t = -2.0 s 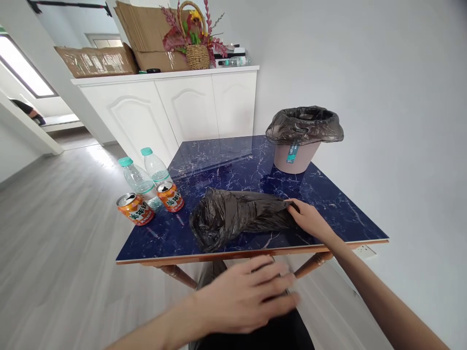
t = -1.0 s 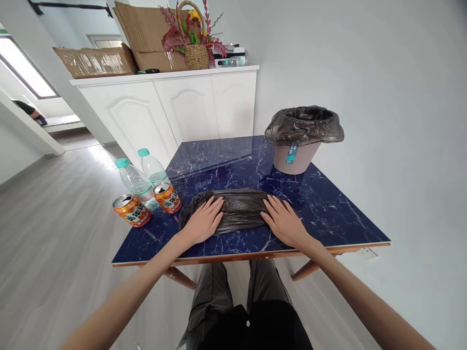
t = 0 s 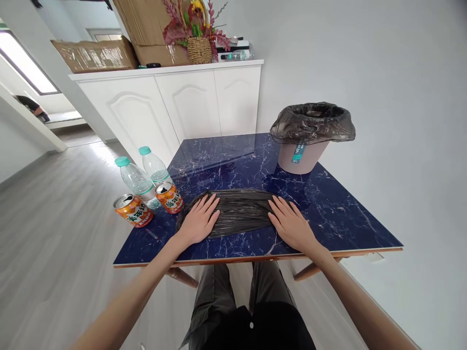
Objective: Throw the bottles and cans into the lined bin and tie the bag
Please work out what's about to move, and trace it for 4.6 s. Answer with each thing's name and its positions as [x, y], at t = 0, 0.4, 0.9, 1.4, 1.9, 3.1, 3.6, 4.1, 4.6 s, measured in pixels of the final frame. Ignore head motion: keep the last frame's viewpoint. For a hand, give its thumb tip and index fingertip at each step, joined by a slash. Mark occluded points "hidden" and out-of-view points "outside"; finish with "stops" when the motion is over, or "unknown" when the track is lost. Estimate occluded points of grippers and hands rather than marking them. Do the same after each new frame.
spare black trash bag: [242, 211] [240, 213] [238, 218] [229, 229] [228, 241] [240, 220] [247, 224] [260, 216] [249, 215]
left hand: [218, 214]/[220, 199] [217, 216]/[218, 203] [187, 226]/[193, 217] [153, 239]/[159, 233] [183, 262]/[192, 254] [221, 246]/[229, 227] [226, 222]/[223, 227] [251, 228]/[260, 213] [236, 224]/[245, 208]
right hand: [271, 216]/[268, 201] [274, 216]/[269, 203] [206, 266]/[205, 230] [209, 269]/[188, 256] [247, 217]/[238, 212] [243, 268]/[233, 237] [275, 218]/[269, 222] [269, 220]/[269, 199] [249, 230]/[252, 211]

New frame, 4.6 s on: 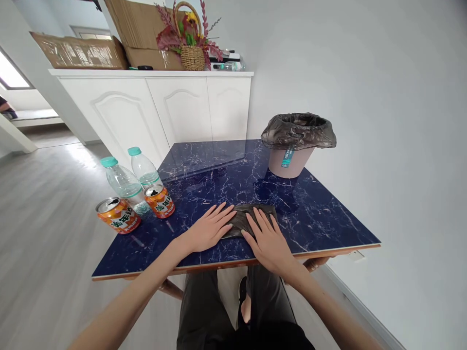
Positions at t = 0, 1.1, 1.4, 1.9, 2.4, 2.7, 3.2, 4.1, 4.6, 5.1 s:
spare black trash bag: [244, 218] [284, 201] [315, 198] stops
left hand: [230, 228]/[240, 211] [221, 218]/[224, 202] [222, 219]/[223, 203] [222, 220]/[225, 207] [222, 220]/[224, 207] [221, 226]/[222, 211] stops
right hand: [244, 234]/[246, 215] [293, 210]/[289, 203] [318, 209]/[319, 208] [306, 204]/[310, 191] [294, 209]/[298, 197] [282, 219]/[280, 202] [283, 219]/[278, 209] stops

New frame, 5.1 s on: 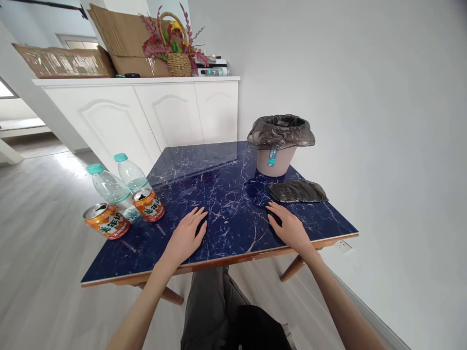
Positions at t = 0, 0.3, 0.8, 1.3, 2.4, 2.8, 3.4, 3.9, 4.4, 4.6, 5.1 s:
mauve plastic bin: [275, 159] [275, 159] [275, 159] [275, 159] [211, 205] [216, 212] stops
black bin liner: [281, 132] [281, 132] [281, 132] [281, 132] [194, 175] [205, 182] stops
clear bottle with teal cap: [133, 176] [133, 176] [133, 176] [133, 176] [133, 176] [133, 176] [133, 176] [133, 176] [142, 170] [129, 124] [193, 148]
left hand: [206, 223]/[208, 213] [206, 223]/[208, 213] [204, 225]/[207, 213] [204, 225]/[207, 214] [201, 225]/[201, 212] [202, 226]/[202, 213] [182, 229]/[189, 221] [130, 166]/[126, 155] [134, 151]/[135, 138] [97, 111]/[79, 74] [175, 138]/[182, 109]
right hand: [269, 215]/[263, 208] [269, 216]/[263, 208] [267, 217]/[262, 208] [279, 139]/[281, 126] [224, 188]/[219, 164] [237, 205]/[256, 163] [247, 223]/[247, 207] [251, 220]/[248, 210] stops

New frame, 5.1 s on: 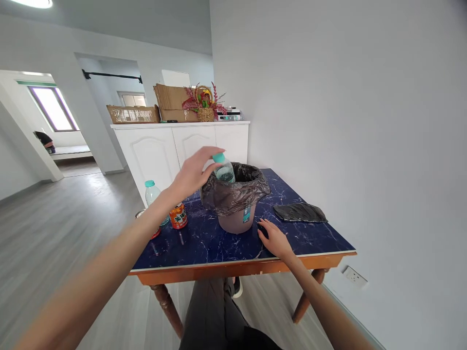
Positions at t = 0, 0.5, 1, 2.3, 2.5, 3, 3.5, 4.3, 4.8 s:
black bin liner: [236, 191] [236, 191] [236, 191] [236, 191] [236, 191] [241, 176] [229, 178] [234, 178] [238, 187]
clear bottle with teal cap: [154, 197] [154, 197] [158, 207] hidden hidden hidden hidden hidden hidden
left hand: [220, 164]/[224, 151] [211, 172]/[216, 168] [162, 182]/[157, 177] [225, 162]/[236, 158] [195, 154]/[200, 148] [245, 176]/[241, 166] [261, 181]/[271, 175] [251, 215]/[263, 202] [188, 203]/[186, 201]

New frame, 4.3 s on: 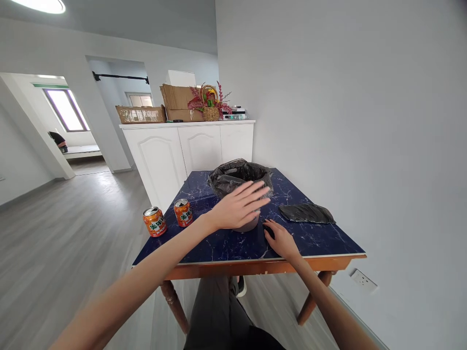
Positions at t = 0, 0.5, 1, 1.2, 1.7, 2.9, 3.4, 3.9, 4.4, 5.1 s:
mauve plastic bin: [247, 227] [247, 227] [247, 227] [247, 227] [247, 227] [247, 227] [247, 227] [247, 227] [247, 227] [240, 236]
black bin liner: [240, 177] [244, 186] [244, 186] [244, 186] [244, 186] [244, 186] [244, 186] [244, 186] [244, 186] [246, 205]
orange soda can: [183, 213] [186, 215] [190, 169] [215, 151] hidden hidden hidden hidden hidden hidden
orange soda can: [155, 222] [155, 222] [155, 222] [155, 222] [155, 222] [175, 222] [191, 164] [251, 174] stops
left hand: [258, 214]/[269, 201] [194, 200]/[192, 199] [182, 158]/[185, 162] [199, 136]/[205, 143] [223, 148]/[223, 144] [185, 217]/[177, 217] [194, 157]/[188, 158] [245, 155]/[248, 153] [233, 173]/[226, 162] [228, 191]/[213, 178]

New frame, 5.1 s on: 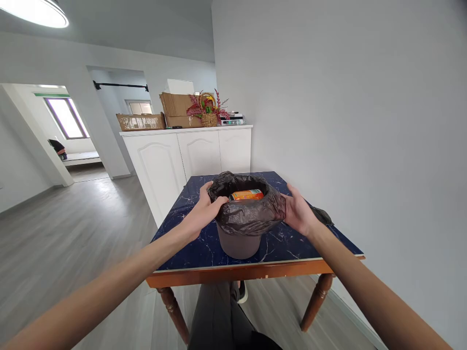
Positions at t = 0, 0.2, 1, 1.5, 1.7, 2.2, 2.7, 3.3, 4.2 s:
black bin liner: [245, 208] [249, 206] [241, 176] [243, 209] [244, 207] [244, 211] [244, 215] [239, 190] [237, 178]
left hand: [227, 196]/[212, 183] [211, 193]/[205, 189] [184, 166]/[174, 158] [181, 222]/[169, 211] [192, 210]/[182, 194] [188, 208]/[187, 209] [204, 239]/[203, 213] [209, 170]/[221, 175] [253, 169]/[234, 164]
right hand: [283, 183]/[268, 196] [275, 178]/[278, 177] [321, 164]/[334, 153] [326, 215]/[325, 207] [306, 202]/[305, 190] [305, 200]/[322, 211] [285, 229]/[285, 217] [273, 173]/[262, 173] [234, 178]/[236, 180]

